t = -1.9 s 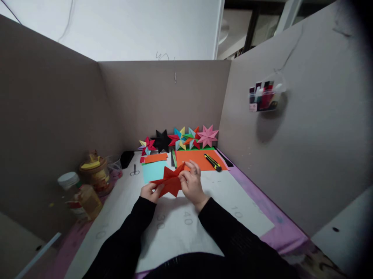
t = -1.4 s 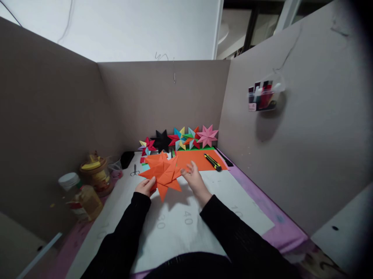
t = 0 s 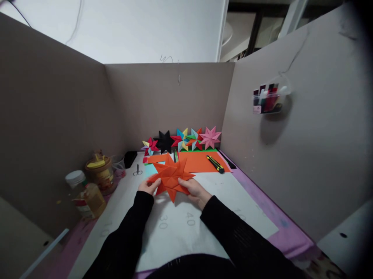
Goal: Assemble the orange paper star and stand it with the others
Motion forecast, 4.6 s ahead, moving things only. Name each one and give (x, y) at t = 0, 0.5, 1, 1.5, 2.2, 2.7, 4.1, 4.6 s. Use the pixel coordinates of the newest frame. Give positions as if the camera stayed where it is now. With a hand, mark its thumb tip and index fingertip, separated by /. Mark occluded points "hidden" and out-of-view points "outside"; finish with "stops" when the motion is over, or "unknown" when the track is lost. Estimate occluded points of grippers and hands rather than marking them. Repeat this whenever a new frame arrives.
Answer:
orange paper star: (171, 177) (169, 180) (170, 181) (169, 182) (169, 182) (169, 183) (171, 185) (168, 183)
left hand: (162, 179)/(157, 175) (158, 178)/(158, 178) (160, 178)/(160, 178) (160, 179)/(160, 179) (160, 178)/(158, 178) (160, 178)/(159, 183) (161, 183)/(161, 179) (160, 180)/(160, 179)
right hand: (179, 179)/(174, 177) (177, 183)/(171, 180) (176, 185)/(172, 180) (177, 185)/(172, 180) (176, 185)/(171, 181) (176, 186)/(171, 182) (178, 184)/(173, 181) (178, 183)/(176, 187)

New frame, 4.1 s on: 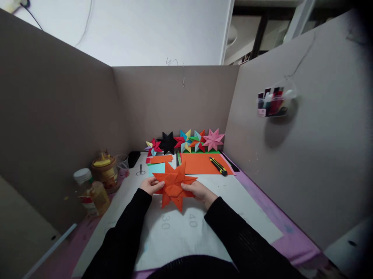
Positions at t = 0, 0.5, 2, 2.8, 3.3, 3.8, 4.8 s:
orange paper star: (174, 185) (171, 183) (176, 179) (165, 174) (164, 174) (163, 173) (174, 186)
left hand: (165, 183)/(165, 179) (164, 180)/(163, 179) (169, 183)/(171, 177) (162, 176)/(161, 173) unknown
right hand: (182, 185)/(176, 182) (182, 183)/(179, 187) (185, 177)/(180, 175) (181, 179)/(185, 191) (187, 174)/(188, 186) (187, 174)/(188, 182) (183, 185)/(180, 185)

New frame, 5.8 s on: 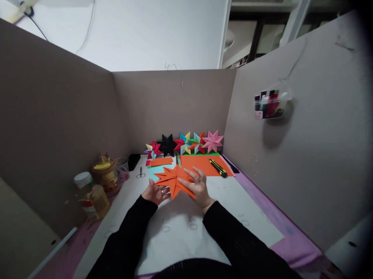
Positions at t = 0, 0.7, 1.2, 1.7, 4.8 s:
orange paper star: (176, 181) (170, 177) (174, 181) (172, 181) (191, 143)
left hand: (151, 177)/(167, 177) (164, 183)/(165, 180) stops
right hand: (184, 186)/(180, 179) (193, 172)/(194, 163) (180, 183)/(179, 180) (181, 185)/(178, 181) (199, 145)/(198, 146)

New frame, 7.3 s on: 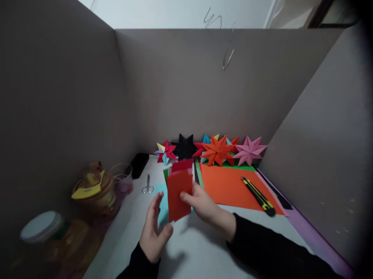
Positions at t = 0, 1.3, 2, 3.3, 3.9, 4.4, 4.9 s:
stack of colored paper strips: (180, 191) (176, 267) (155, 242) outside hidden outside hidden
orange paper strip: hidden hidden hidden hidden (182, 238) (196, 217) (186, 227)
light blue paper sheet: (161, 198) (161, 198) (172, 181) (187, 214) stops
left hand: (170, 221)/(160, 197) (180, 253)/(184, 218) (144, 207)/(142, 204) (188, 258)/(186, 223) (186, 261)/(186, 223) (168, 224)/(165, 209) (177, 220)/(170, 204)

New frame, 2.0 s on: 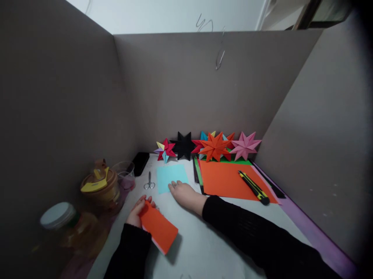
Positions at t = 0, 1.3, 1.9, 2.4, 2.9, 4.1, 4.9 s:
stack of colored paper strips: (159, 227) outside outside outside outside stops
orange paper strip: hidden hidden (183, 224) (195, 206) (186, 215) (194, 220) (193, 219)
light blue paper sheet: (173, 177) (185, 199) stops
left hand: (147, 201)/(145, 198) (189, 241)/(186, 212) (187, 243)/(186, 212) (170, 214)/(167, 201) (178, 210)/(171, 196) (201, 234)/(192, 211) (196, 225)/(189, 210)
right hand: (177, 192)/(170, 187) (188, 251)/(190, 232) (193, 251)/(193, 238) (202, 223)/(204, 222) (199, 232)/(197, 228) (204, 226)/(209, 232) (203, 226)/(210, 232)

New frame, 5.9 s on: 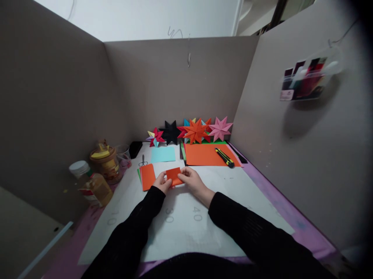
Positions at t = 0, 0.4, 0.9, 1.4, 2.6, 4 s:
stack of colored paper strips: (147, 177) (147, 177) (147, 177) (147, 177) (147, 177) (178, 176)
orange paper strip: (174, 176) (175, 175) (176, 172) (169, 176) (179, 167) hidden
left hand: (175, 178)/(170, 173) (179, 181)/(171, 172) (170, 171)/(168, 173) (169, 175)/(165, 171) (167, 175)/(167, 165) (175, 176)/(168, 177)
right hand: (179, 176)/(182, 175) (181, 173)/(183, 176) (182, 172)/(184, 174) (179, 181)/(178, 182) (183, 175)/(182, 177) (184, 168)/(187, 165)

